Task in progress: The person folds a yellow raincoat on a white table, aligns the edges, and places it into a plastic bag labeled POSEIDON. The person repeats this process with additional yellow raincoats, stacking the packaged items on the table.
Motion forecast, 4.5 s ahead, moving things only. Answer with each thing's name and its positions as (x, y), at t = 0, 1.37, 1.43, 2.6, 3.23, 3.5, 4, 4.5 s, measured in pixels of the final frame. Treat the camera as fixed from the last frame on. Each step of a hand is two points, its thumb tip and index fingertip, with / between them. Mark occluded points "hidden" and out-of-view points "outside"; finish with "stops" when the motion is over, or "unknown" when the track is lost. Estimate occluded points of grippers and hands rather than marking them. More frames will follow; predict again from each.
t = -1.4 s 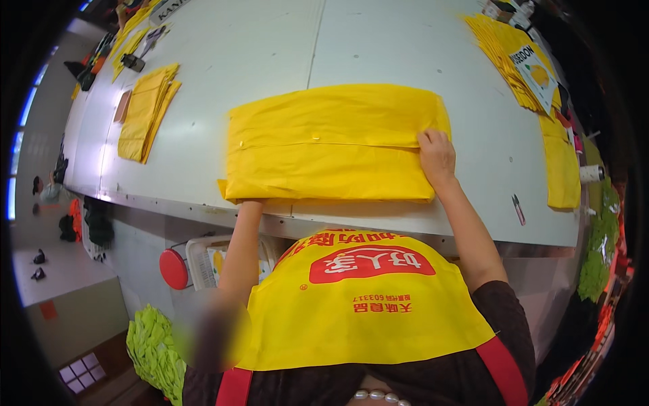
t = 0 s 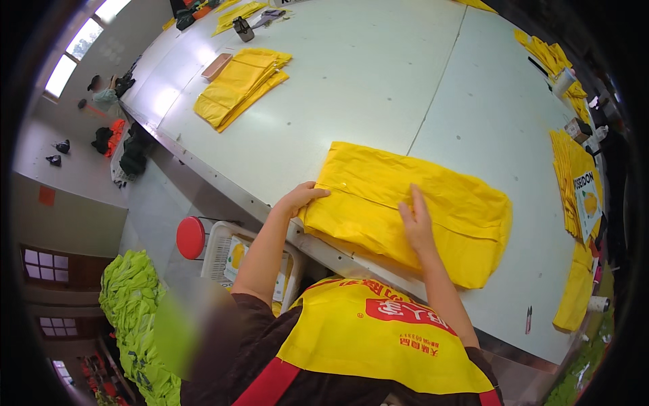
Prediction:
folded yellow raincoat: (406, 211) (467, 231) (465, 229) (410, 232) (397, 226) (447, 254) (423, 259) (470, 287)
left hand: (328, 191)/(327, 190) (464, 244)/(473, 213) (457, 255)/(468, 220) (400, 270)/(397, 265) (391, 256)/(406, 245) (287, 113)/(287, 105) (227, 103)/(226, 105) (214, 51)/(211, 56)
right hand: (402, 205)/(412, 187) (495, 268)/(501, 265) (498, 260)/(508, 256) (427, 205)/(433, 196) (395, 265)/(410, 227) (447, 268)/(456, 250) (417, 269)/(435, 260) (476, 287)/(479, 277)

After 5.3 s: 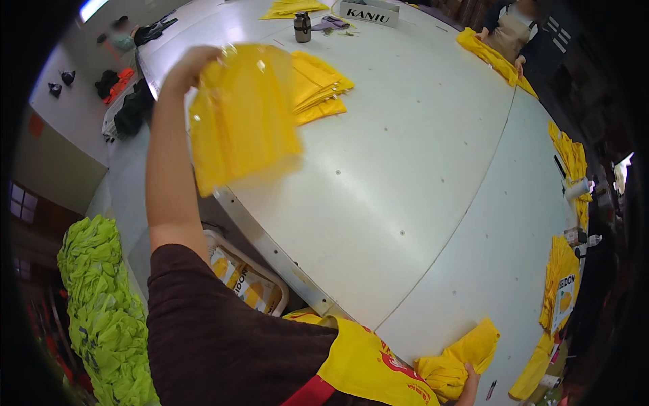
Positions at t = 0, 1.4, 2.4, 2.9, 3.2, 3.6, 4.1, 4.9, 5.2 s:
folded yellow raincoat: (458, 362) (457, 342) (459, 349) (457, 356) (458, 359) (457, 357) (461, 355) (428, 321) (439, 324)
yellow POSEIDON plastic bag: hidden hidden (318, 122) (326, 130) (304, 134) (400, 201) (407, 267) (416, 252) (428, 262)
stack of yellow POSEIDON bags: (316, 86) (306, 84) (329, 132) (337, 132) stops
yellow POSEIDON plastic bag: (243, 114) (269, 96) hidden hidden hidden hidden hidden hidden hidden
left hand: (220, 53)/(223, 60) (263, 115)/(270, 102) (342, 154)/(346, 152) (266, 140)/(259, 147) (241, 122)/(245, 122) (411, 265)/(421, 264) (417, 286)/(411, 273) (418, 275)/(413, 268) (430, 303)/(431, 300)
right hand: (466, 364)/(465, 357) (470, 344)/(458, 344) (476, 361)/(459, 358) (475, 364)/(463, 358) (471, 358)/(468, 352) (470, 357)/(474, 347) (469, 358)/(476, 343) (439, 330)/(445, 306) (446, 320)/(452, 302)

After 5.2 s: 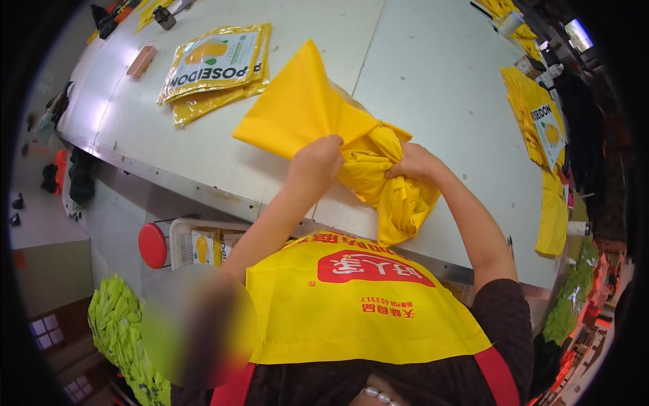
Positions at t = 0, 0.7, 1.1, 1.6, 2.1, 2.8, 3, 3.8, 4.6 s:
folded yellow raincoat: (387, 183) (402, 206) (403, 214) (381, 218) (381, 186) (384, 168) (380, 161) (412, 167) (427, 167)
yellow POSEIDON plastic bag: (304, 112) (418, 83) (430, 105) (389, 141) (404, 120) (390, 125) (390, 124) (386, 120) (384, 118)
left hand: (338, 153)/(337, 149) (336, 182)/(340, 154) (371, 184)/(371, 154) (329, 231)/(333, 204) (344, 198)/(339, 195) (362, 188)/(363, 187) (364, 185)/(363, 181) (390, 136)/(391, 130) (408, 161)/(396, 160)
right hand: (390, 174)/(391, 154) (421, 157)/(420, 131) (416, 160)/(405, 144) (418, 163)/(422, 147) (433, 145)/(428, 132) (372, 201)/(386, 174) (385, 190)/(387, 175) (366, 160)/(366, 143) (373, 118)/(386, 96)

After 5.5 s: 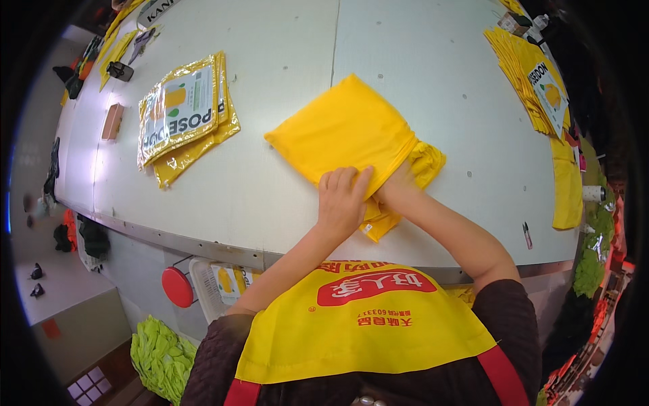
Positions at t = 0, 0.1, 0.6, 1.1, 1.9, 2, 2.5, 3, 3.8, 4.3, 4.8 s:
folded yellow raincoat: (418, 171) (416, 176) (352, 216) (341, 213) (337, 191) (339, 188) (337, 187) (328, 185) (355, 209) (337, 200) (338, 200)
yellow POSEIDON plastic bag: (347, 140) (350, 144) (364, 164) (356, 173) (358, 166) (360, 163) (371, 158) (363, 155) (361, 166) (356, 170) (354, 172)
left hand: (361, 196)/(369, 171) (352, 197)/(355, 166) (312, 191)/(320, 164) (328, 237)/(327, 231) (342, 225)/(340, 219) (349, 217)/(348, 211) (338, 222)/(328, 217) (328, 226)/(320, 220) (394, 233)/(381, 235) (388, 234)/(387, 232) (382, 240)/(377, 236)
right hand: (352, 179)/(356, 147) (367, 183)/(371, 151) (387, 228)/(387, 205) (376, 228)/(361, 200) (378, 194)/(357, 173) (377, 192)/(357, 175) (357, 210)/(358, 193) (343, 212)/(348, 197) (534, 185)/(542, 172) (387, 218)/(389, 212) (393, 230)/(390, 202)

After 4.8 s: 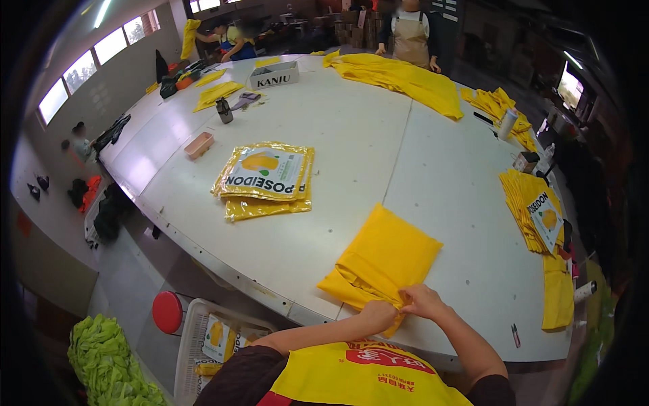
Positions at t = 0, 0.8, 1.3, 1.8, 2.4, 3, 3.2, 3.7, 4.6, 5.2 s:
folded yellow raincoat: (365, 282) (367, 295) hidden hidden hidden hidden hidden hidden hidden hidden
yellow POSEIDON plastic bag: (383, 264) (377, 268) (383, 269) (389, 272) (389, 272) (391, 275) (385, 280) (404, 269) (359, 290) (298, 333)
left hand: (390, 320)/(387, 318) (361, 314)/(353, 301) (365, 302)/(364, 298) (385, 298)/(379, 297) (390, 303)/(387, 300) (352, 272)/(355, 274) (354, 281)/(353, 281) (392, 268)/(393, 247) (312, 320)/(314, 314) (260, 369)/(267, 368)
right hand: (402, 312)/(403, 292) (396, 301)/(388, 286) (371, 289)/(371, 287) (415, 294)/(415, 286) (437, 303)/(435, 308) (341, 299)/(343, 300) (364, 322)/(366, 296) (433, 305)/(431, 295) (404, 296)/(406, 284) (301, 333)/(298, 317)

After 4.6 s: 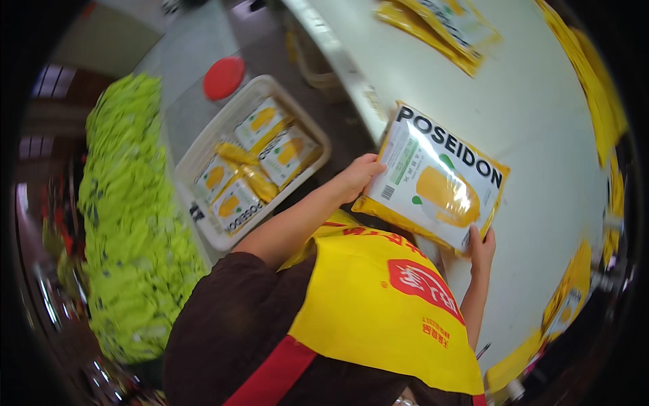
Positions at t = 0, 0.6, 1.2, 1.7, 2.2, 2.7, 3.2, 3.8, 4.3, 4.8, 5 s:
yellow POSEIDON plastic bag: (436, 178) (353, 167) (299, 163) (277, 153) (277, 153) hidden hidden hidden hidden hidden hidden
loose yellow raincoat: hidden hidden hidden hidden (368, 340) (368, 340) (368, 345) (374, 356) outside (391, 381) (418, 326)
left hand: (385, 166)/(388, 162) (288, 177)/(294, 180) (250, 187)/(258, 184) (298, 214)/(298, 213) (316, 179)/(319, 175) (419, 313)/(424, 313) (434, 337)/(458, 338) (434, 331)/(457, 339) (408, 339)/(417, 341) (403, 379)/(410, 376) (512, 341)/(503, 344)
right hand: (472, 225)/(479, 217) (375, 172)/(383, 154) (311, 145)/(316, 131) (388, 217)/(394, 206) (350, 289)/(355, 288) (318, 308)/(319, 308) (335, 315)/(338, 315) (344, 354)/(345, 352) outside outside outside

